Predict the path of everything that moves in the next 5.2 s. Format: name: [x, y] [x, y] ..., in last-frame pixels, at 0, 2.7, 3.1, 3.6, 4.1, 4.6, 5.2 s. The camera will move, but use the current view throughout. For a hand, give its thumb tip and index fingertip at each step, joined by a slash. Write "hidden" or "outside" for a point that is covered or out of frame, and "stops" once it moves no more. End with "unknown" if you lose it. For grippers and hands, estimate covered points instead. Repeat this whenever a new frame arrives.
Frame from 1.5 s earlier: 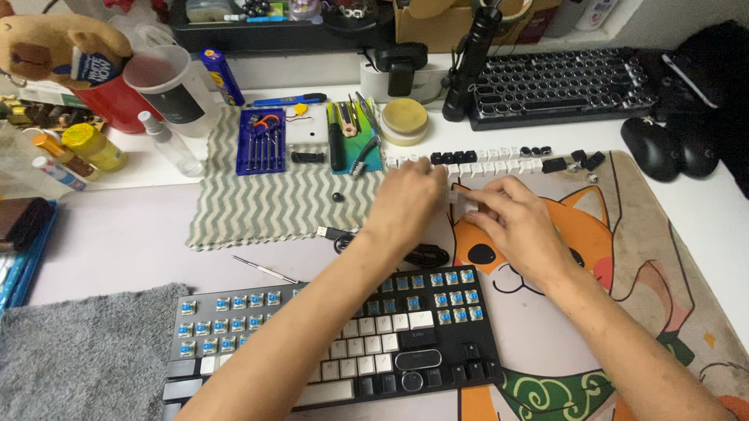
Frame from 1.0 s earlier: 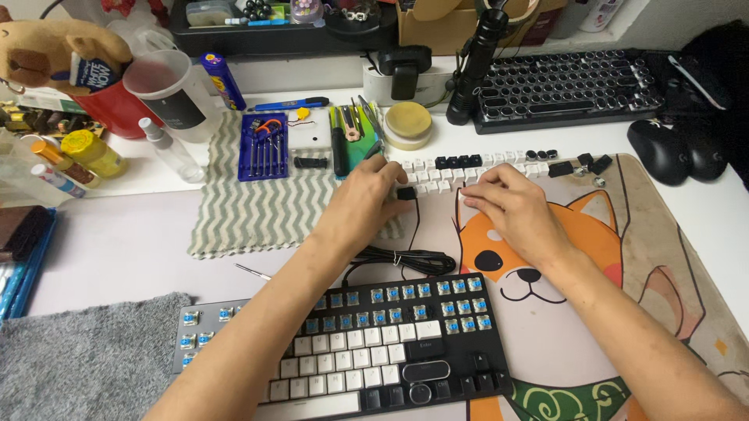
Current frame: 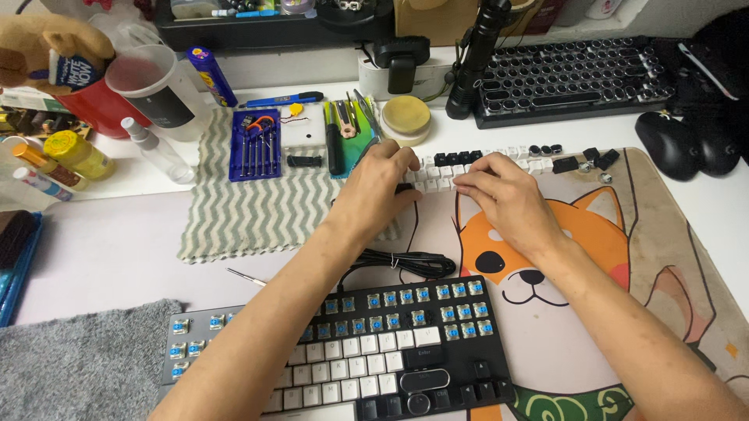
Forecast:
white keycap: [332, 350] [487, 199] [493, 185] [488, 185] [490, 186] [488, 181] [486, 189]
left hand: [413, 199]/[411, 170] outside outside/[393, 412] [309, 387]/[335, 380] [282, 369]/[305, 360] [270, 339]/[289, 322] [304, 332]/[319, 316]
right hand: [461, 184]/[457, 181] [493, 204]/[492, 194] [502, 190]/[501, 169] [499, 188]/[497, 182] [488, 192]/[503, 188] [486, 186]/[498, 183] [448, 239]/[447, 236]

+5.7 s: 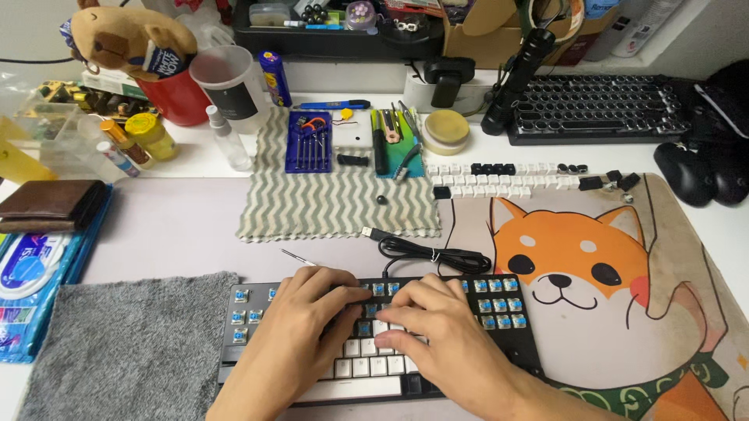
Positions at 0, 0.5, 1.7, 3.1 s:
white keycap: [380, 327] [391, 312] [553, 193] [534, 189]
right hand: [375, 340]/[376, 320] [394, 315]/[394, 303] [545, 197]/[544, 184] [420, 329]/[411, 314]

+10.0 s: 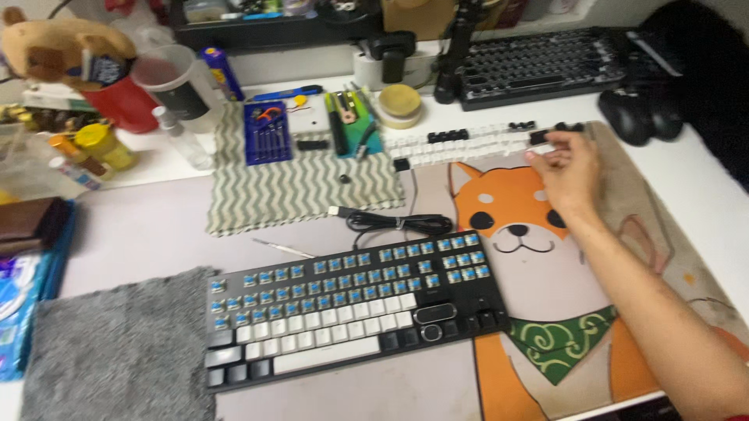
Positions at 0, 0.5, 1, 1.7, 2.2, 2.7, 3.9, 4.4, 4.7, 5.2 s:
wide black keycap: [220, 338] [220, 338] [220, 338] [207, 339] [210, 335] [211, 332] [409, 172] stops
white keycap: [245, 333] [245, 333] [245, 333] [232, 333] [238, 329] [233, 328] [424, 170] stops
right hand: [530, 156]/[551, 138] [522, 147]/[541, 132] [527, 128]/[533, 129] [234, 349]/[227, 323] [235, 335]/[235, 329] [230, 326]/[240, 334] [432, 169]/[429, 165] [430, 169]/[430, 166] [421, 173]/[418, 167] [270, 346]/[269, 325]

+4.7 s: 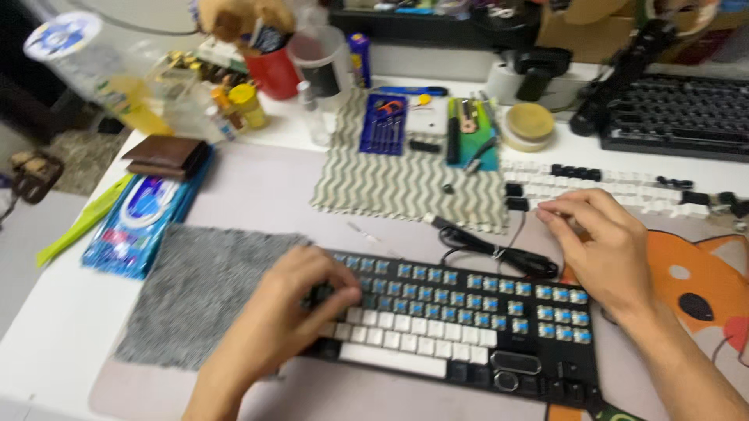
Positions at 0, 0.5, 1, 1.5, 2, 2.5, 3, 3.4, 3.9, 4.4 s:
white keycap: hidden [346, 322] [345, 317] [476, 240] [583, 227] [605, 230] [526, 283] [569, 257] [614, 231] [599, 224]
blue key switch: hidden hidden hidden hidden hidden [597, 236] [518, 285] [510, 287] [454, 254] [425, 235]
left hand: [357, 294]/[353, 295] [318, 330]/[311, 329] [310, 344]/[302, 340] [323, 348]/[322, 344] [403, 323]/[399, 318] [400, 306]/[397, 299] [509, 306]/[519, 267] [506, 305]/[522, 279] [456, 264]/[453, 251] [427, 248]/[426, 232]
right hand: [544, 213]/[542, 206] [346, 337]/[349, 316] [355, 318]/[355, 316] [482, 245]/[488, 235] [583, 222]/[579, 214] [585, 238]/[597, 221] [525, 302]/[519, 269] [512, 297]/[503, 282] [595, 241]/[603, 223] [594, 229]/[592, 211]

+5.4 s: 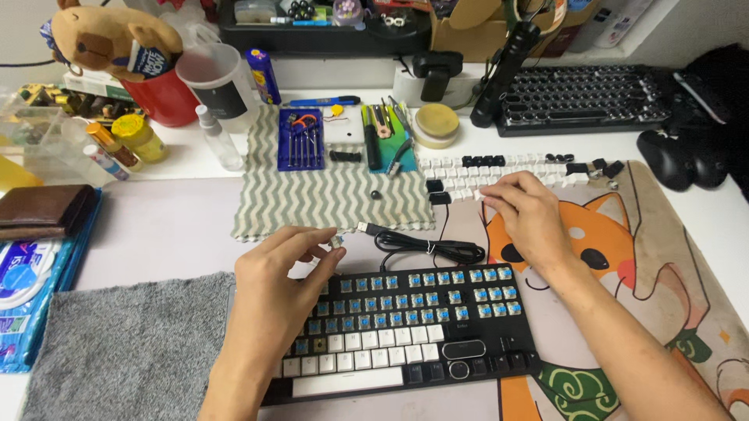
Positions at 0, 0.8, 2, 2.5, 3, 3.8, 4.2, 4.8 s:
blue key switch: [337, 241] [292, 232] [297, 230] [313, 227] [320, 230] [310, 227] [285, 247] [292, 255]
white keycap: [336, 343] [336, 343] [315, 338] [508, 214] [503, 194] [494, 200] stops
left hand: [341, 252]/[338, 234] [299, 241]/[292, 228] [304, 239]/[298, 224] [317, 240]/[311, 224] [322, 241]/[319, 229] [316, 238]/[308, 223] [312, 239]/[312, 214] [331, 245]/[328, 229]
right hand: [488, 198]/[483, 188] [345, 361]/[337, 337] [329, 347]/[317, 328] [515, 218]/[516, 212] [508, 198]/[507, 186] [396, 345]/[386, 325] [366, 348]/[367, 337] [382, 344]/[373, 344]

